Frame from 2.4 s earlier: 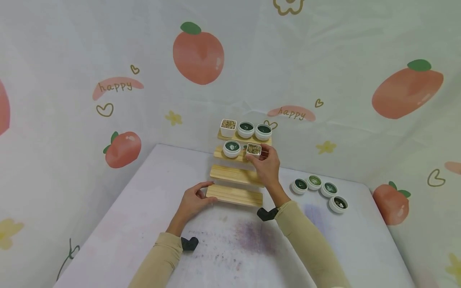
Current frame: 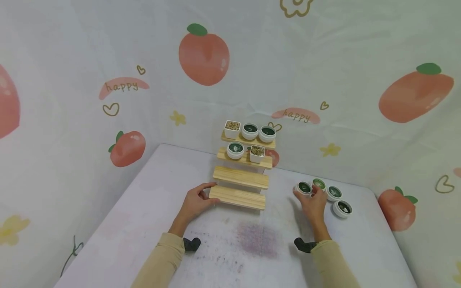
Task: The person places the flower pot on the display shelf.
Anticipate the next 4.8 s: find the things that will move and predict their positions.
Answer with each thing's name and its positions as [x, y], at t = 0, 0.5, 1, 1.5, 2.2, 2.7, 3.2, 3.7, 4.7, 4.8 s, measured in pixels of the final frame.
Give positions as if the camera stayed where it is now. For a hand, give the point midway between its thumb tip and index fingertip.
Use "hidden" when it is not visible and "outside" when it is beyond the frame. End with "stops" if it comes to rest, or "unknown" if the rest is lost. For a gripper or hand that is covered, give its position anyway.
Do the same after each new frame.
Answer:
round white pot with dark green succulent: [303, 190] [303, 189] [303, 189] [301, 186] [290, 173] [268, 171] [242, 170] [231, 169] stops
right hand: [303, 190] [302, 192] [304, 192] [301, 189] [290, 176] [268, 175] [241, 174] [231, 173] stops

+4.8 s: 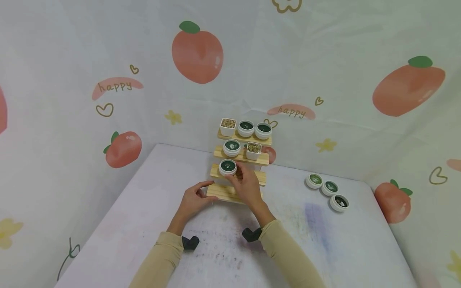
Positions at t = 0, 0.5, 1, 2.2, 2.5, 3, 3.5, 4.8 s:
round white pot with light green succulent: [314, 181] [314, 181] [314, 181] [314, 181] [314, 181] [314, 180] [313, 179] [288, 170]
right hand: [226, 170] [236, 170] [261, 171] [311, 175] [311, 177] [312, 179] [312, 178] [284, 170]

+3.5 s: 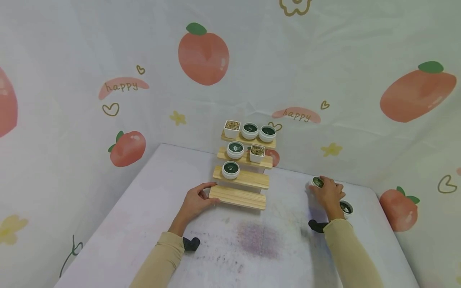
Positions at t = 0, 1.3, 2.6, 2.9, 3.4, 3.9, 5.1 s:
round white pot with light green succulent: [317, 183] [291, 174] [255, 175] stops
right hand: [316, 182] [288, 173] [255, 177] [254, 176] [252, 176] [251, 175] [298, 180]

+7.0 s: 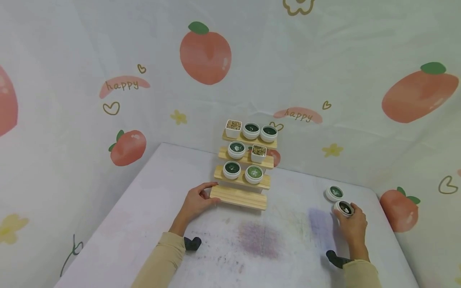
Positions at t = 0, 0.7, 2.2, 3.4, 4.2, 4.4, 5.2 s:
round white pot with dark, white-tipped plant: [344, 209] [339, 199] [278, 181] [228, 192] stops
right hand: [347, 209] [341, 199] [277, 183] [226, 195] [226, 193] [226, 192] [232, 197]

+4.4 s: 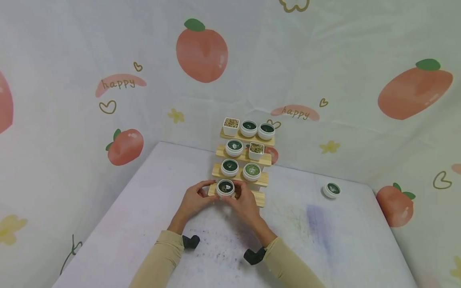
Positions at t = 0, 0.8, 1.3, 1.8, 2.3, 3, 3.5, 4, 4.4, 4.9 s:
round white pot with blue-green succulent: [331, 190] [331, 190] [331, 190] [331, 190] [331, 190] [331, 190] [332, 190] [332, 190] [324, 185] [314, 179]
right hand: [224, 190] [230, 195] [253, 198] [283, 192] [314, 187] [329, 187] [333, 190] [334, 190] [325, 186] [314, 179]

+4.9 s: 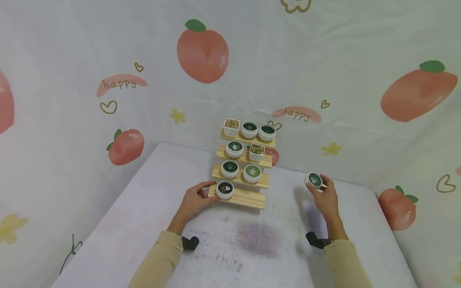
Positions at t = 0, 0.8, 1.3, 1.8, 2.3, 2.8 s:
round white pot with blue-green succulent: [314, 181] [290, 178] [266, 186] [251, 194] [248, 195] [247, 194]
right hand: [315, 180] [290, 180] [267, 189] [252, 197] [248, 197] [247, 196]

